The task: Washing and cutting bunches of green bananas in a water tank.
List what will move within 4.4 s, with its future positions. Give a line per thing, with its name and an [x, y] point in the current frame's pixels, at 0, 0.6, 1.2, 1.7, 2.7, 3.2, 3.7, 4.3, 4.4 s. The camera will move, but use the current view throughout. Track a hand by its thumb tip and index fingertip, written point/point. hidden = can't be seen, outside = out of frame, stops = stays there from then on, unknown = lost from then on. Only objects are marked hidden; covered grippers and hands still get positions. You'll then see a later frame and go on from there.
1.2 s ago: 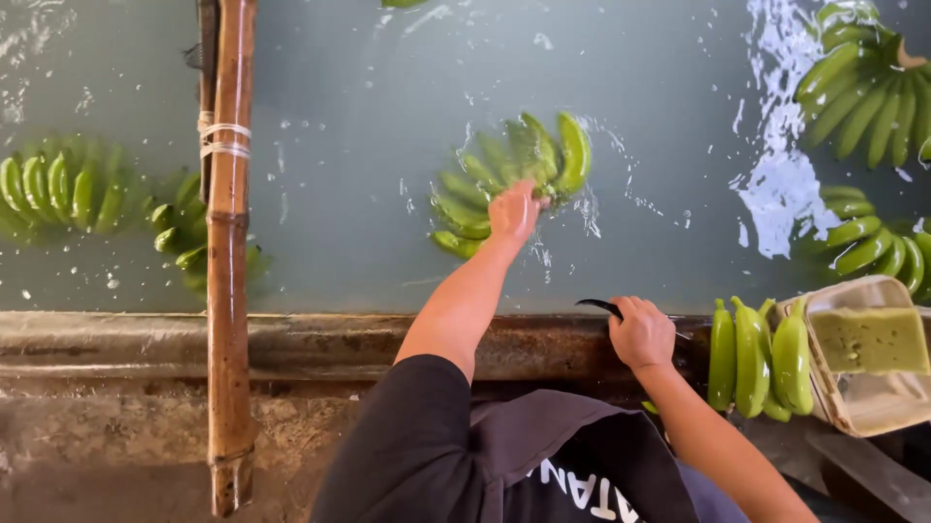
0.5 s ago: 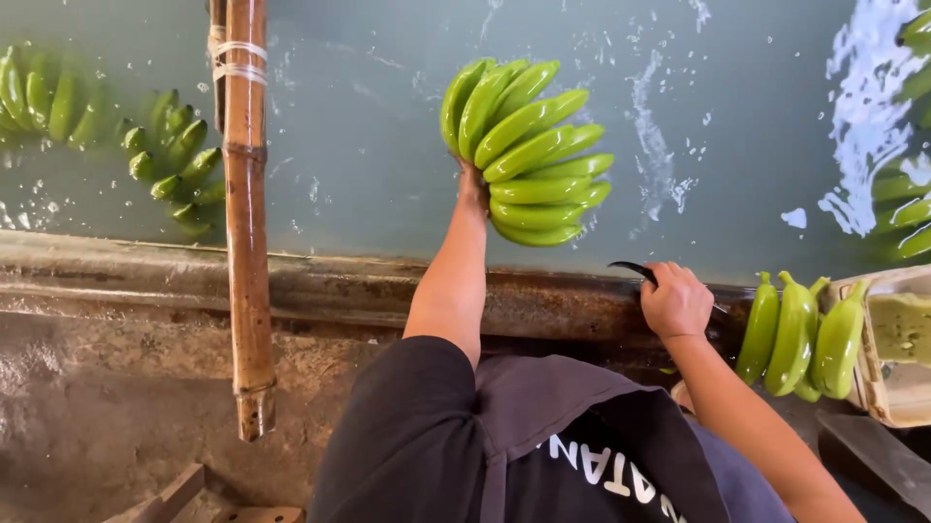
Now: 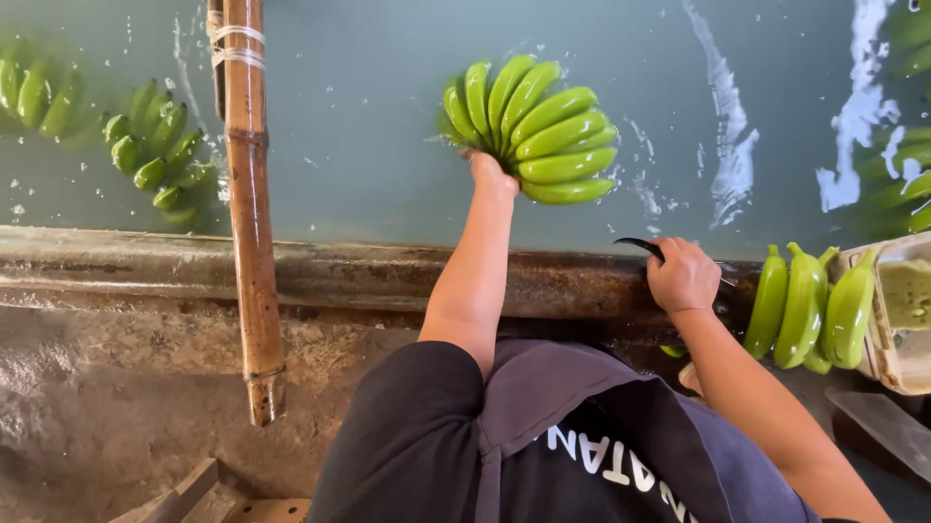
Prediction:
bunch of green bananas: [532, 131] [480, 100] [206, 186] stops
bunch of green bananas: [902, 182] [902, 182] [902, 182] [902, 182] [883, 228] [845, 203] [679, 193] [586, 159] [586, 159]
curved black knife: [649, 247] [658, 242] [687, 195] [744, 186] [839, 171] [769, 136] [646, 147] [682, 250] [669, 263]
left hand: [463, 141]/[494, 128] [485, 126]/[464, 111] [471, 222]/[449, 191] [476, 259]/[471, 256] [477, 267]/[474, 272] [488, 265]/[487, 270] [484, 267]/[482, 270] [520, 229]/[514, 212] [565, 227]/[573, 196]
right hand: [655, 256]/[655, 245] [665, 247]/[665, 239] [685, 202]/[686, 198] [870, 143]/[879, 125] [858, 188]/[857, 175] [766, 160]/[780, 140] [625, 170]/[647, 146] [687, 257]/[694, 240] [675, 271]/[681, 256]

